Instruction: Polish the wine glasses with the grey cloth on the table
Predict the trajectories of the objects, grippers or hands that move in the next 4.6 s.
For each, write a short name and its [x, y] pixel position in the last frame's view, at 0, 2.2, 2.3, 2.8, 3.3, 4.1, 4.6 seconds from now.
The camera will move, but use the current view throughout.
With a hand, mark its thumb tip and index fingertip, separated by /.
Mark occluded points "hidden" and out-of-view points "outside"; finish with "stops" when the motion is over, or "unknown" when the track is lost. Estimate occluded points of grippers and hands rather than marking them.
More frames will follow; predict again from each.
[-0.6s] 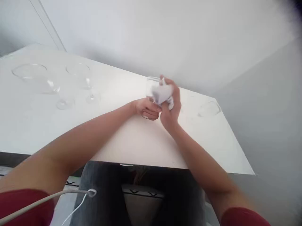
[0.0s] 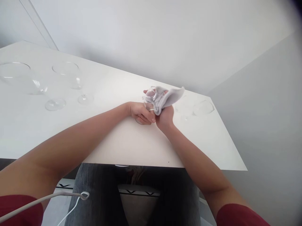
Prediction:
grey cloth: [164, 98] [155, 91] [156, 93] [150, 103] [150, 106] [146, 110] [149, 101]
clear wine glass: [151, 100] [147, 85] [151, 86] [153, 88] [150, 87] [150, 87] [146, 81]
right hand: [165, 94]/[151, 92] [149, 96]/[153, 87] [149, 96]/[155, 89] [159, 87]/[146, 95] [151, 93]/[144, 98] [149, 93]/[143, 101] [160, 88]/[151, 93]

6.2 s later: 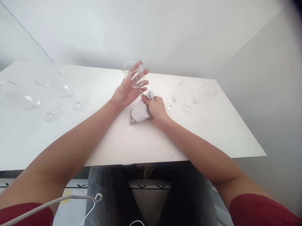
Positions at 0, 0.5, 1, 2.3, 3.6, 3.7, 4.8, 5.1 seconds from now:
grey cloth: [141, 111] [137, 118] [136, 119] [143, 112] [145, 105] [144, 106] [139, 117] [120, 105]
clear wine glass: [135, 78] [139, 78] [144, 82] [193, 82] stops
left hand: [127, 77]/[140, 63] [137, 75]/[142, 66] [144, 79]/[149, 71] [148, 80]/[151, 86] [149, 80]/[149, 86] [148, 80]/[149, 86] [135, 72]/[136, 79] [129, 73]/[129, 79]
right hand: [141, 93]/[143, 100] [135, 111]/[138, 115] [138, 111]/[136, 107] [147, 102]/[155, 97] [151, 95]/[158, 89] [149, 96]/[156, 90] [144, 102]/[146, 96] [127, 105]/[117, 90]

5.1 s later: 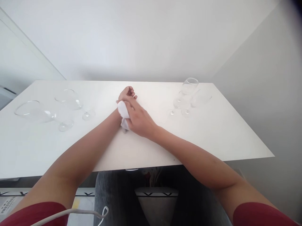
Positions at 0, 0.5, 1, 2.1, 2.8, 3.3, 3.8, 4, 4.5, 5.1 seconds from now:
grey cloth: [124, 114] [98, 123] [137, 100] [136, 96] [133, 99] [131, 100] [131, 101] [133, 96] stops
clear wine glass: [73, 102] [70, 103] [135, 83] [129, 84] [131, 85] [131, 85] [130, 85] [130, 83] [128, 86] [127, 87]
left hand: [131, 84]/[131, 90] [131, 87]/[131, 90] [131, 84]/[134, 81] [123, 77]/[128, 80] [123, 77]/[129, 78] [124, 79]/[131, 78] [126, 78]/[133, 78] [129, 80]/[132, 77] [123, 79]/[130, 81] [123, 78]/[129, 82]
right hand: [130, 113]/[121, 101] [87, 105]/[68, 105] [143, 85]/[140, 84] [141, 91]/[137, 89] [133, 98]/[128, 86] [132, 97]/[129, 84] [133, 99]/[128, 86] [136, 95]/[133, 81] [133, 98]/[132, 84] [133, 98]/[132, 86]

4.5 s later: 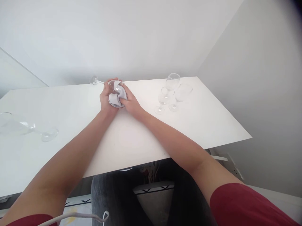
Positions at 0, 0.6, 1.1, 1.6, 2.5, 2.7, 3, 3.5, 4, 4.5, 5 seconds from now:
grey cloth: [118, 97] [117, 98] [122, 94] [133, 91] [137, 83] [135, 83] [134, 83] [136, 84] [130, 79] [132, 84] [126, 89]
clear wine glass: [111, 87] [111, 88] [116, 86] [130, 90] [131, 90] [132, 92] [133, 89] [135, 91] [130, 88] [125, 82] [119, 78]
left hand: [106, 80]/[113, 82] [105, 80]/[112, 83] [113, 81]/[114, 77] [126, 85]/[128, 80] [131, 89]/[131, 85] [137, 96]/[135, 87] [134, 92]/[132, 89] [132, 91]/[134, 97] [135, 92]/[132, 99] [126, 86]/[127, 92] [118, 82]/[122, 86]
right hand: [118, 99]/[116, 84] [118, 99]/[116, 87] [127, 85]/[127, 85] [142, 80]/[139, 82] [138, 78]/[135, 77] [144, 77]/[134, 81] [143, 76]/[131, 85] [143, 77]/[133, 84] [134, 85]/[128, 79] [131, 81]/[127, 80] [119, 88]/[120, 87]

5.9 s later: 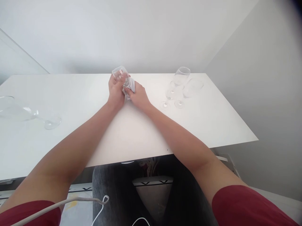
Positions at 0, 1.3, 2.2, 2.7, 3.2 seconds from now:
grey cloth: [130, 87] [124, 78] [143, 82] [141, 87] [140, 85]
right hand: [123, 84]/[128, 88] [125, 79]/[120, 78] [147, 77]/[143, 77] [147, 74]/[141, 82] [146, 72]/[141, 78]

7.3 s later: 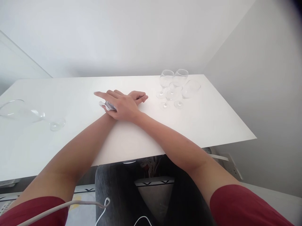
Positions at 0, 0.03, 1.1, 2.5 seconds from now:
grey cloth: [108, 105] [106, 107] [129, 85] [132, 86]
clear wine glass: [27, 112] [27, 112] [125, 75] [116, 83]
right hand: [106, 106]/[96, 99] [104, 106]/[92, 97] [131, 76]/[131, 82] [129, 81]/[135, 83]

